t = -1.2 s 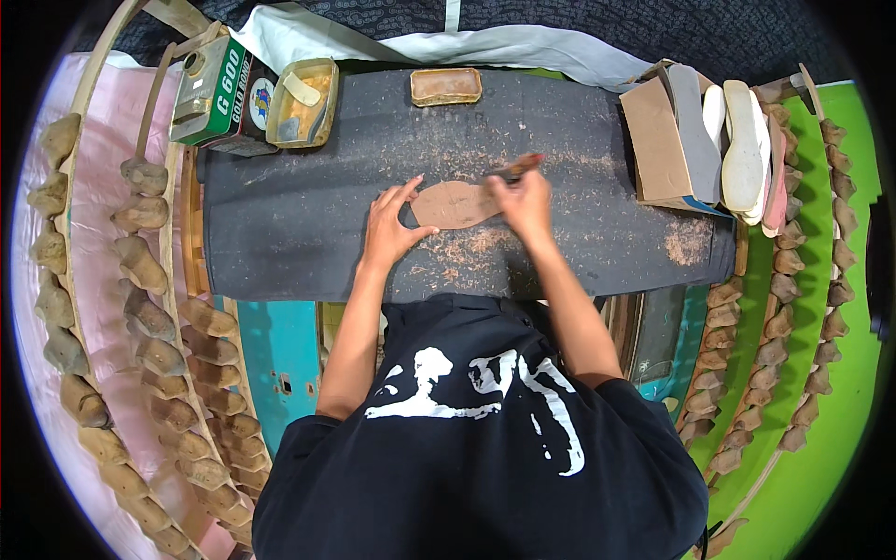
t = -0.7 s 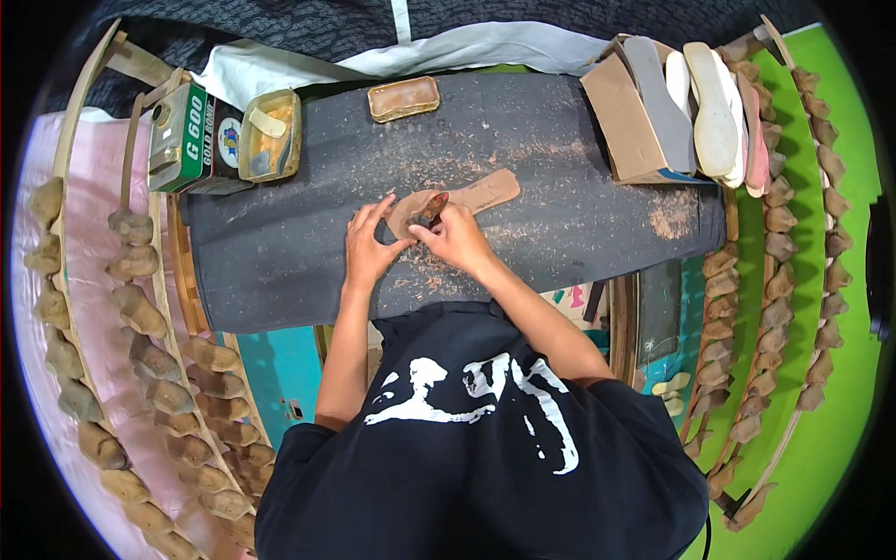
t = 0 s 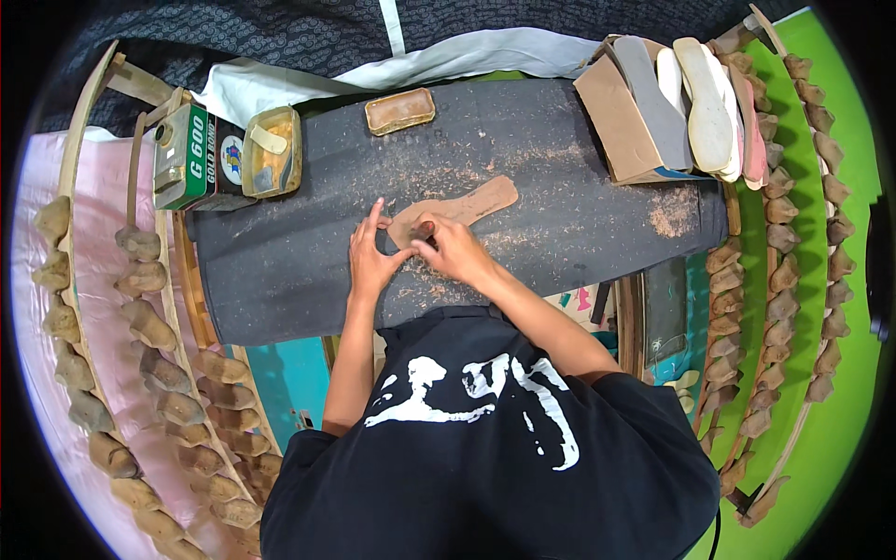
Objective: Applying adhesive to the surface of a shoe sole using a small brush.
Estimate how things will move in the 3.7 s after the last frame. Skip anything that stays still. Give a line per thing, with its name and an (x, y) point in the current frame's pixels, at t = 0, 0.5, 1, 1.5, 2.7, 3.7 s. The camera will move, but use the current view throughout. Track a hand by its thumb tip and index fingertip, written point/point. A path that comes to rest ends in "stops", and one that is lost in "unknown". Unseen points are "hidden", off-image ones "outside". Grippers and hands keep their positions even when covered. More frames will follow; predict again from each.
brown shoe sole: (456, 210) (456, 210) (456, 210) (456, 210) (456, 210) (457, 237)
small red-handled brush: (424, 230) (464, 202) (541, 171) (524, 141) (435, 87) (435, 87)
left hand: (417, 254)/(383, 200) (417, 254)/(377, 196) (416, 254)/(379, 198) (415, 234)/(389, 188) (387, 181)/(381, 165) (400, 238)/(390, 240)
right hand: (421, 238)/(425, 224) (456, 213)/(461, 201) (523, 180)/(532, 172) (510, 138)/(522, 132) (481, 144)/(484, 133) (505, 207)/(511, 204)

